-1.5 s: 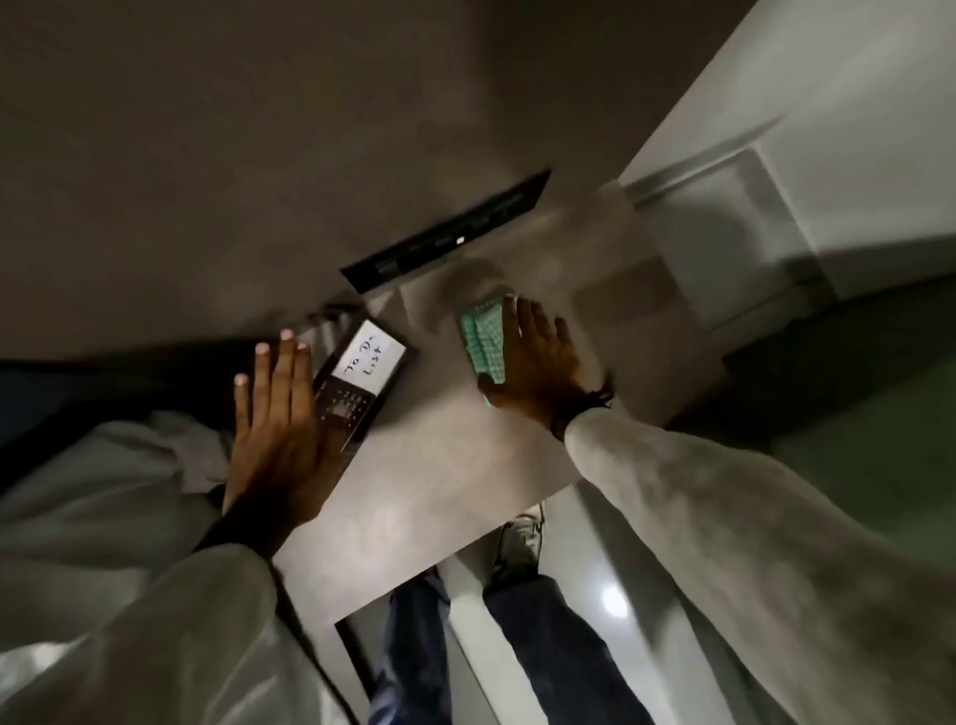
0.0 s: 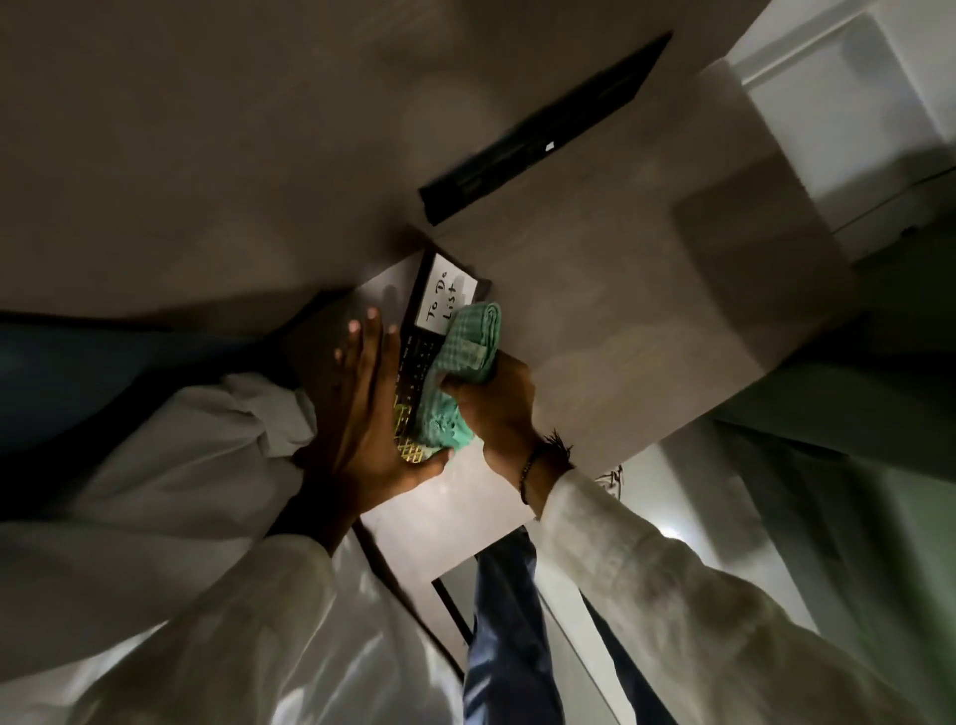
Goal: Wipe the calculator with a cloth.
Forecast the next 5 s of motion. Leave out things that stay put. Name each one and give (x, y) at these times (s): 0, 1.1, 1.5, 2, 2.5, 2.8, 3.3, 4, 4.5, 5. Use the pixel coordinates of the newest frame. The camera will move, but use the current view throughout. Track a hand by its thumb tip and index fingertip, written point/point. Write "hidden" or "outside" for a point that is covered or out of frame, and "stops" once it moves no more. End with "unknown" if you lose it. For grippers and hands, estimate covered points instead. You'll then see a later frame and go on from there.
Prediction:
green checked cloth: (459, 375) (456, 363) (460, 357) (455, 356) (443, 360) (443, 361) (457, 362) (449, 344) (461, 357) (442, 347)
left hand: (450, 448)/(385, 330) (460, 461)/(387, 329) (465, 458)/(391, 323) (462, 452)/(385, 323) (462, 449)/(381, 327) (462, 443)/(379, 328) stops
right hand: (443, 383)/(453, 361) (449, 364)/(450, 369) (453, 358)/(456, 363) (449, 357)/(451, 360) (437, 362)/(440, 339) (437, 361)/(446, 333) (455, 360)/(454, 353) (438, 349)/(450, 322) (451, 358)/(459, 340) (434, 350)/(445, 332)

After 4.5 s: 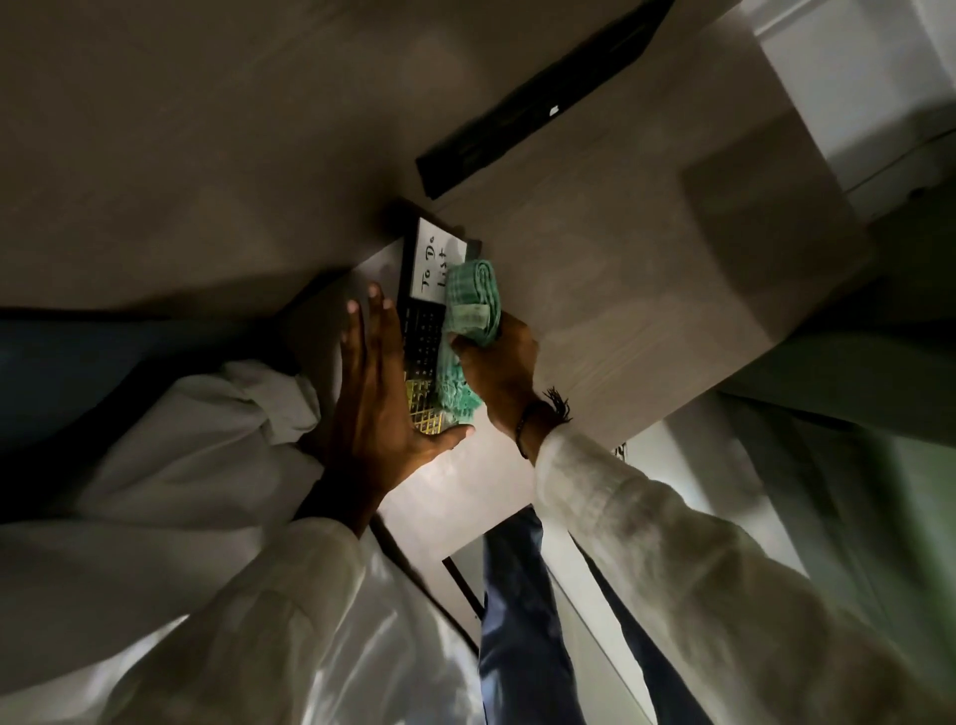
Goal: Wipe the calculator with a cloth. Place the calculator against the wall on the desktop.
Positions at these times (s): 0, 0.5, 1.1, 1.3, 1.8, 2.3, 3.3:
green checked cloth: (468, 336) (447, 326) (451, 325) (464, 326) (593, 275) (631, 232) (606, 225)
left hand: (475, 426)/(379, 305) (476, 421)/(379, 310) (476, 421)/(375, 310) (477, 426)/(379, 307) (470, 428)/(375, 299) (483, 408)/(370, 313) (293, 345)/(316, 350)
right hand: (456, 337)/(463, 318) (439, 329)/(449, 310) (439, 326)/(444, 314) (454, 327)/(458, 316) (597, 279)/(588, 264) (539, 277)/(567, 225) (509, 209)/(511, 249)

